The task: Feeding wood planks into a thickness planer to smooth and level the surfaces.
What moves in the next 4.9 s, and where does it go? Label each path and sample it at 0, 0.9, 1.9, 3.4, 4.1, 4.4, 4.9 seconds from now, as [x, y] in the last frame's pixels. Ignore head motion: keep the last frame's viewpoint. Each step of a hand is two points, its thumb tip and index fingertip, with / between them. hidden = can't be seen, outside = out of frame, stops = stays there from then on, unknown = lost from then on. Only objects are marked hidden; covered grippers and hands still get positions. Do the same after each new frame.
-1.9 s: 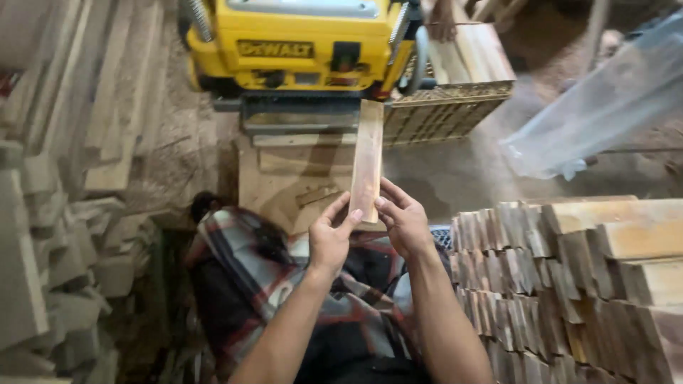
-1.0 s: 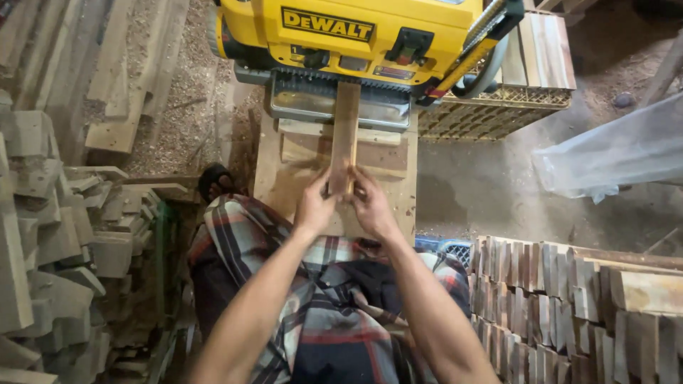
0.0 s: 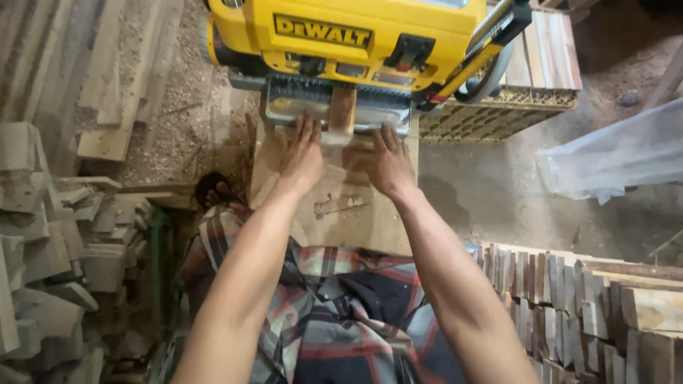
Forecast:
left hand: [319, 156]/[317, 124] [326, 159]/[319, 122] [329, 150]/[320, 121] [327, 159]/[319, 121] [486, 246]/[491, 209] [660, 350]/[673, 308] outside
right hand: [370, 168]/[376, 131] [365, 165]/[373, 126] [364, 164]/[373, 126] [364, 166]/[372, 127] [514, 262]/[543, 244] outside outside

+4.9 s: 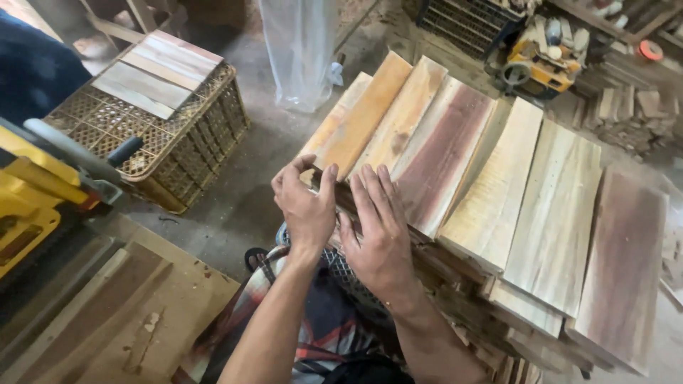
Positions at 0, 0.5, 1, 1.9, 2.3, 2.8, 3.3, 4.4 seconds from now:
orange-toned wood plank: [365, 115] [361, 117] [310, 139] [90, 320] [34, 346] [38, 358] outside outside
left hand: [335, 169]/[311, 158] [324, 146]/[322, 145] [287, 220]/[281, 204] [142, 356]/[107, 358] [80, 368]/[109, 344] [117, 355]/[124, 347] [124, 362]/[87, 349] [75, 338]/[28, 333]
right hand: [339, 210]/[351, 175] [339, 210]/[353, 167] [316, 212]/[326, 182] [124, 345]/[123, 318] [110, 362]/[99, 342] [130, 373]/[115, 358] [116, 358]/[107, 344] [112, 299]/[78, 275]

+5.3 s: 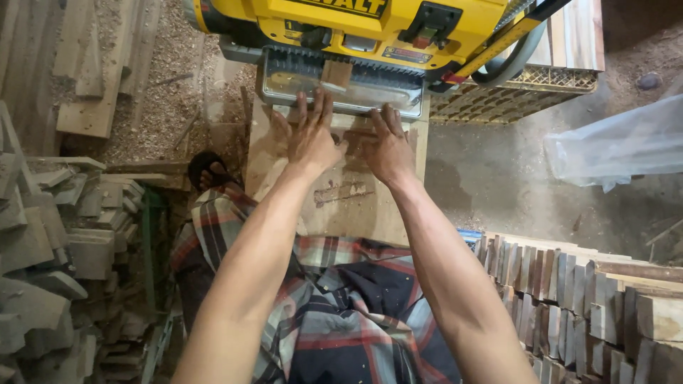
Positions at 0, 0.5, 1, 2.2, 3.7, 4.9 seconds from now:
left hand: [347, 143]/[330, 96] [344, 145]/[331, 96] [339, 149]/[330, 99] [338, 150]/[327, 100] outside outside
right hand: [366, 147]/[374, 111] [366, 148]/[374, 112] [367, 147]/[374, 112] [366, 146]/[368, 112] outside outside

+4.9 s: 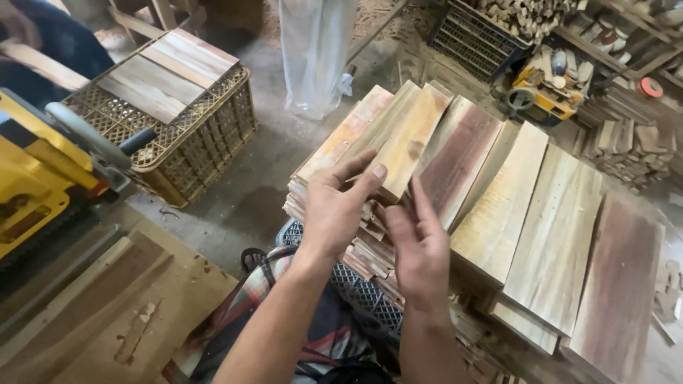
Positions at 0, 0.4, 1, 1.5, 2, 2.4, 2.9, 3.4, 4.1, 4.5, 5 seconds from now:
pale yellow knotted wood plank: [411, 140] [346, 151] [5, 338] outside outside [15, 327] outside outside outside outside hidden
left hand: [392, 170]/[379, 152] [343, 211]/[326, 182] [136, 319]/[106, 308] [124, 338]/[99, 333] [128, 313]/[138, 305] [142, 298]/[146, 295] [124, 303]/[107, 290] [89, 296]/[72, 284] [93, 296]/[56, 279] [94, 301]/[58, 280] [90, 309]/[55, 281]
right hand: [387, 206]/[409, 171] [361, 201]/[357, 170] [144, 300]/[125, 280] [122, 314]/[107, 305] [135, 339]/[121, 312] [154, 321]/[134, 306] [112, 296]/[96, 284] [111, 268]/[92, 241] [121, 258]/[99, 237] stops

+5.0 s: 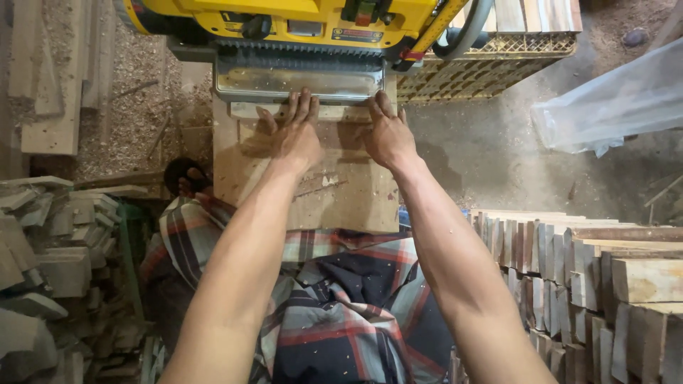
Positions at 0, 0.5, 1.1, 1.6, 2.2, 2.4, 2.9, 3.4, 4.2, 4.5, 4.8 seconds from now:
left hand: [312, 144]/[314, 98] [319, 142]/[314, 100] [321, 141]/[314, 98] [323, 142]/[313, 98] [322, 143]/[314, 97] [323, 137]/[313, 100] [513, 227]/[522, 195] outside outside outside outside
right hand: [365, 134]/[369, 99] [364, 135]/[370, 100] [369, 142]/[372, 100] [371, 141]/[372, 99] [371, 140]/[372, 101] [377, 147]/[382, 107] [573, 300]/[630, 280] outside outside outside outside

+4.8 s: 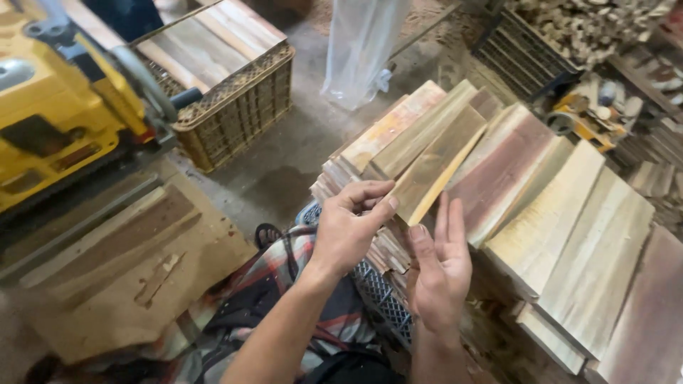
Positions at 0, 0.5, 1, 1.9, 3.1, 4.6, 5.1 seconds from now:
brown plank with yellow edge: [438, 165] [247, 177] [104, 251] [108, 243] [85, 207] [67, 187] hidden
left hand: [392, 200]/[393, 187] [248, 237]/[234, 226] [144, 293]/[126, 294] [135, 271]/[153, 263] [110, 245]/[82, 231] [109, 255]/[71, 233] [102, 256]/[66, 233]
right hand: [417, 231]/[455, 202] [272, 241]/[277, 205] [159, 287]/[150, 256] [152, 291]/[139, 270] [117, 234]/[111, 209] [151, 221]/[129, 191] [149, 222]/[126, 192]

